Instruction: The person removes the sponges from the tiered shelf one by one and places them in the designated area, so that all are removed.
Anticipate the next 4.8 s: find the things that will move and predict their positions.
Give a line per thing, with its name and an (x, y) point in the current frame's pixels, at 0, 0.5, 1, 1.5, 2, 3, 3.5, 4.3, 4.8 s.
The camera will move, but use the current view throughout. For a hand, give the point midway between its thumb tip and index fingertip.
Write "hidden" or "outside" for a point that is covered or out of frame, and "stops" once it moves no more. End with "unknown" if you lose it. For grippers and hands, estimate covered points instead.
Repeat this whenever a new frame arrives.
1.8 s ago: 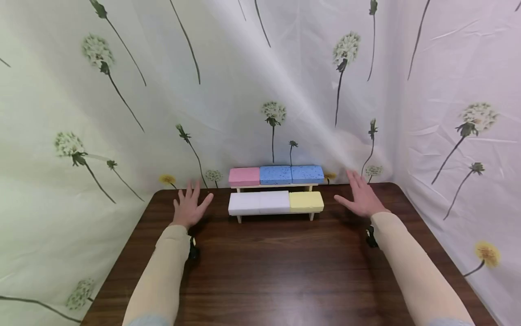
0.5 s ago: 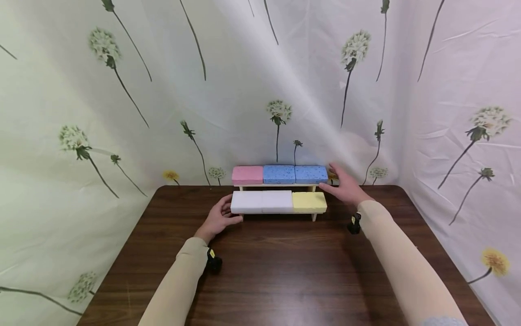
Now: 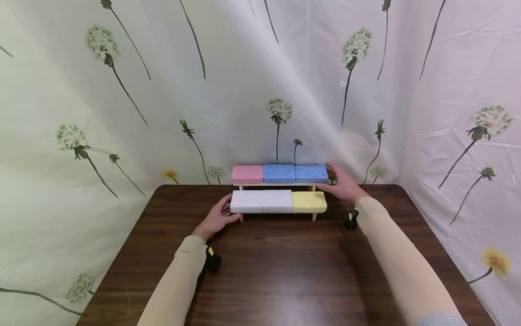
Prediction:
blue sponge: (312, 173) (312, 173) (312, 173) (313, 173) (321, 175) (340, 177) (345, 188) (346, 208) (349, 206)
right hand: (311, 173) (310, 172) (310, 172) (310, 174) (321, 175) (339, 180) (344, 191) (341, 206) (341, 210)

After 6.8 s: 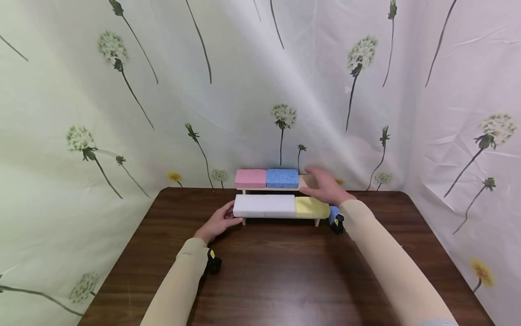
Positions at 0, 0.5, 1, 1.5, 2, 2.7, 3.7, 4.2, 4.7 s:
blue sponge: (282, 178) (282, 178) (283, 178) (284, 178) (291, 177) (305, 176) (322, 180) (330, 181) (340, 184)
right hand: (293, 178) (286, 177) (282, 178) (284, 176) (290, 177) (304, 176) (322, 179) (329, 181) (339, 184)

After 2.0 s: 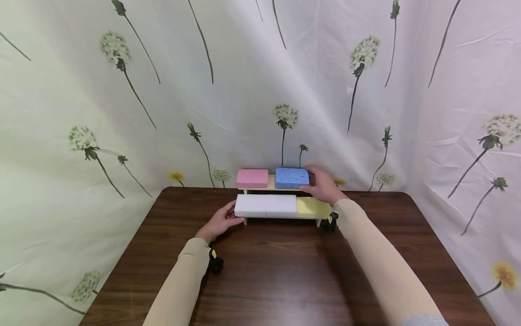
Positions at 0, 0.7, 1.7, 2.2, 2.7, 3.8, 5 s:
blue sponge: (292, 177) (306, 177) (324, 181) (332, 182) (342, 184) (363, 197) (380, 209)
right hand: (291, 177) (306, 176) (324, 180) (331, 182) (341, 185) (362, 196) (380, 209)

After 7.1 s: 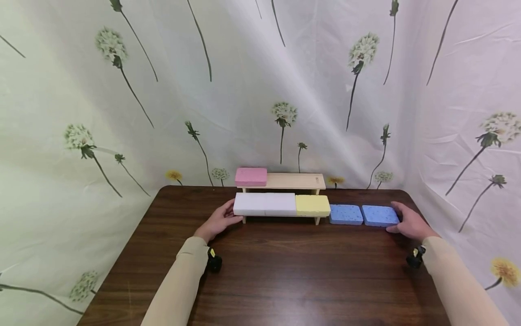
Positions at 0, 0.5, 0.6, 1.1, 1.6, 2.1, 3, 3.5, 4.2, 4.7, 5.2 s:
right hand: (378, 215) (366, 205) (362, 201) (333, 187) (300, 180) (281, 180) (263, 177) (255, 177) (249, 181) (248, 180) (252, 175)

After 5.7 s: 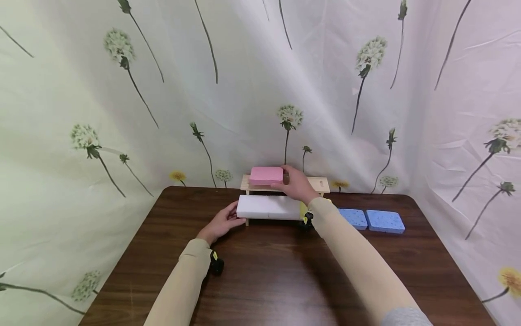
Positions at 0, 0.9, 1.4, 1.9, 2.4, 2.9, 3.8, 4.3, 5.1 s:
pink sponge: (266, 176) (291, 180) (305, 185) (330, 190) (339, 197) (344, 204) (351, 216) (353, 225) (351, 239)
right hand: (265, 176) (289, 181) (303, 185) (328, 191) (338, 198) (342, 204) (351, 215) (353, 224) (349, 236)

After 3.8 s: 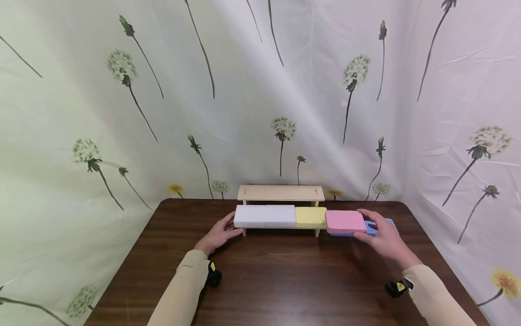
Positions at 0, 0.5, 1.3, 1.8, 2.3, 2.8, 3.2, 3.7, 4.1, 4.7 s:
pink sponge: (345, 222) (348, 231) (346, 245) stops
right hand: (346, 222) (348, 231) (345, 243) (346, 246) (349, 247) (350, 248) (350, 248) (351, 247) (345, 234) (321, 219)

